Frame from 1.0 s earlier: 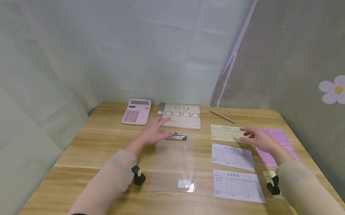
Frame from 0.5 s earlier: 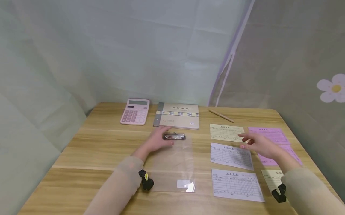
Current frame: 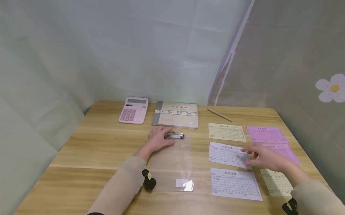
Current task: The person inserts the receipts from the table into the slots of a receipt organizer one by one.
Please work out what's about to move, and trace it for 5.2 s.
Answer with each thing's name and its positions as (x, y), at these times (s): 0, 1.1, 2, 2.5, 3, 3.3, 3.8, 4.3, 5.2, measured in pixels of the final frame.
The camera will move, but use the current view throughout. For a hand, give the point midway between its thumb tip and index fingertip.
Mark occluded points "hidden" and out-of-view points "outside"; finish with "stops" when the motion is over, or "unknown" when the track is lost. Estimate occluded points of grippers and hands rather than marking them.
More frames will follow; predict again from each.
white paper receipt: (235, 184) (235, 184) (235, 183) (235, 184) (235, 182) (235, 180) (233, 181) (220, 164) (192, 155)
right hand: (237, 158) (241, 178) (243, 178) (243, 178) (243, 179) (245, 178) (244, 171) (227, 150) (201, 141)

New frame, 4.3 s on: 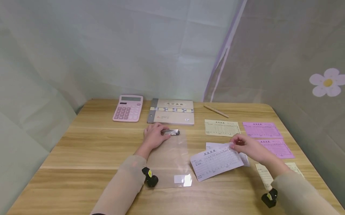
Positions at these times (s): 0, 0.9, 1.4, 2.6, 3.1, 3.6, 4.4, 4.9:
white paper receipt: (217, 161) (189, 152) (180, 154) (172, 152) (170, 150) (169, 149) (166, 148) (166, 146)
right hand: (224, 146) (197, 138) (188, 144) (179, 145) (177, 144) (175, 143) stops

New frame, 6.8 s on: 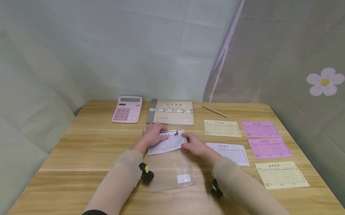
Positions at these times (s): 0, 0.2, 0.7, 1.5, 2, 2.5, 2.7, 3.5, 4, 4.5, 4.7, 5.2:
right hand: (176, 141) (180, 140) (207, 143) (234, 149) (235, 152) (234, 154) (233, 154) (232, 150) (234, 148) (235, 145) (235, 147) (234, 148)

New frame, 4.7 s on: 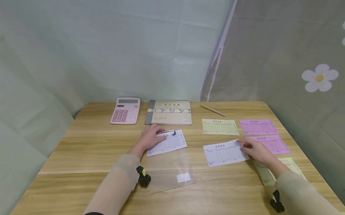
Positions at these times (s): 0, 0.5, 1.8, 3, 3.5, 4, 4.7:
white paper receipt: (225, 153) (223, 149) (200, 141) (169, 151) (168, 150) stops
right hand: (233, 145) (231, 146) (209, 135) (179, 143) (176, 144) (174, 144) (173, 143)

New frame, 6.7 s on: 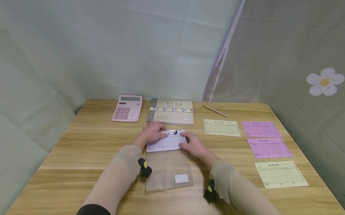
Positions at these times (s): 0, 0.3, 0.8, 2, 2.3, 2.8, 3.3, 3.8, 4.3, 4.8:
yellow paper receipt: (222, 128) (222, 128) (222, 128) (222, 128) (222, 128) (222, 128) (222, 128) (218, 131) (213, 138) (212, 140)
right hand: (174, 140) (174, 140) (174, 139) (201, 137) (217, 133) (227, 132) (227, 129) (225, 132) (221, 136) (220, 137)

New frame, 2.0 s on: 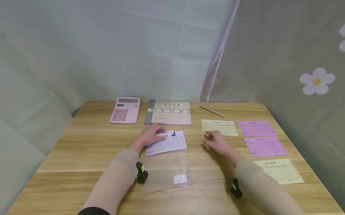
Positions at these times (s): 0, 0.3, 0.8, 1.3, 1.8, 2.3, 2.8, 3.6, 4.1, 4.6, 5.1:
yellow paper receipt: (219, 127) (219, 127) (219, 127) (219, 128) (215, 131) (211, 137) (210, 140) (210, 140) (214, 142) (214, 144) (215, 145)
right hand: (199, 137) (214, 133) (225, 131) (225, 129) (222, 132) (218, 136) stops

